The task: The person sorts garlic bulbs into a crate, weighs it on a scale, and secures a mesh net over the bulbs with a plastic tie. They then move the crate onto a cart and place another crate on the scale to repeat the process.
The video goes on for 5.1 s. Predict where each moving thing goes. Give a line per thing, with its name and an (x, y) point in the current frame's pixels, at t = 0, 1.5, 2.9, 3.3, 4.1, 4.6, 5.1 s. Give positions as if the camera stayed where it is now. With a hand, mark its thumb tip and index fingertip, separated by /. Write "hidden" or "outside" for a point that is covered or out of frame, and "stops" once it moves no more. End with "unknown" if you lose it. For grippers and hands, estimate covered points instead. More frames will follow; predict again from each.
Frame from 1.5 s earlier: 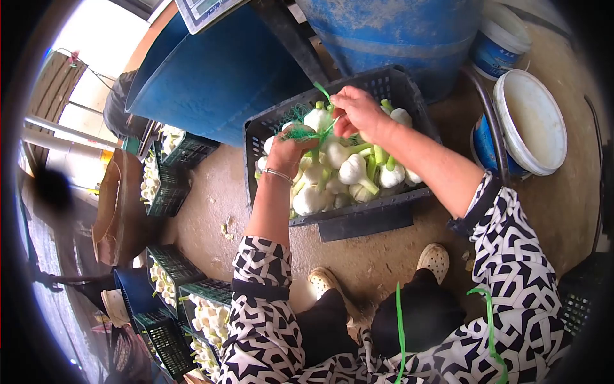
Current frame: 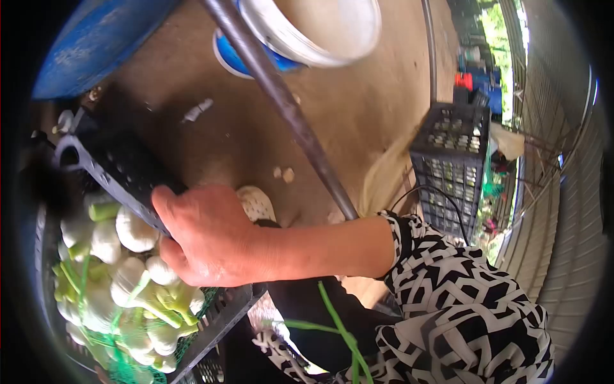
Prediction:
black plastic crate of garlic: (134, 274) (480, 249) (427, 253) (439, 260) stops
left hand: (95, 367)/(102, 364) (469, 208)/(445, 215) (472, 206)/(452, 194) (332, 254)/(322, 251) outside outside outside/(249, 381)
right hand: (176, 239)/(179, 217) (461, 263)/(454, 270) (316, 279)/(327, 272) (304, 315)/(314, 308) (247, 327)/(244, 319) outside outside

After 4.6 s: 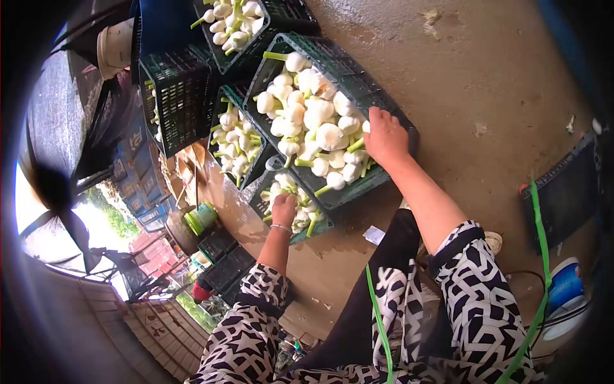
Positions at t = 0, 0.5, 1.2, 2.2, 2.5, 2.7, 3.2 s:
dark green crate of garlic: (324, 120) (322, 118) (409, 98) (416, 104) (428, 109) (462, 143) (594, 258)
left hand: (293, 196)/(290, 194) (318, 180)/(309, 182) (327, 74)/(305, 66) (324, 60)/(319, 56) (315, 61)/(314, 63) (320, 100)/(318, 99) (591, 185)/(581, 190)
right hand: (366, 139)/(371, 122) (389, 110)/(386, 100) (422, 70)/(425, 54) (497, 139)/(507, 136) (497, 141)/(508, 141) (521, 171)/(523, 170) unknown

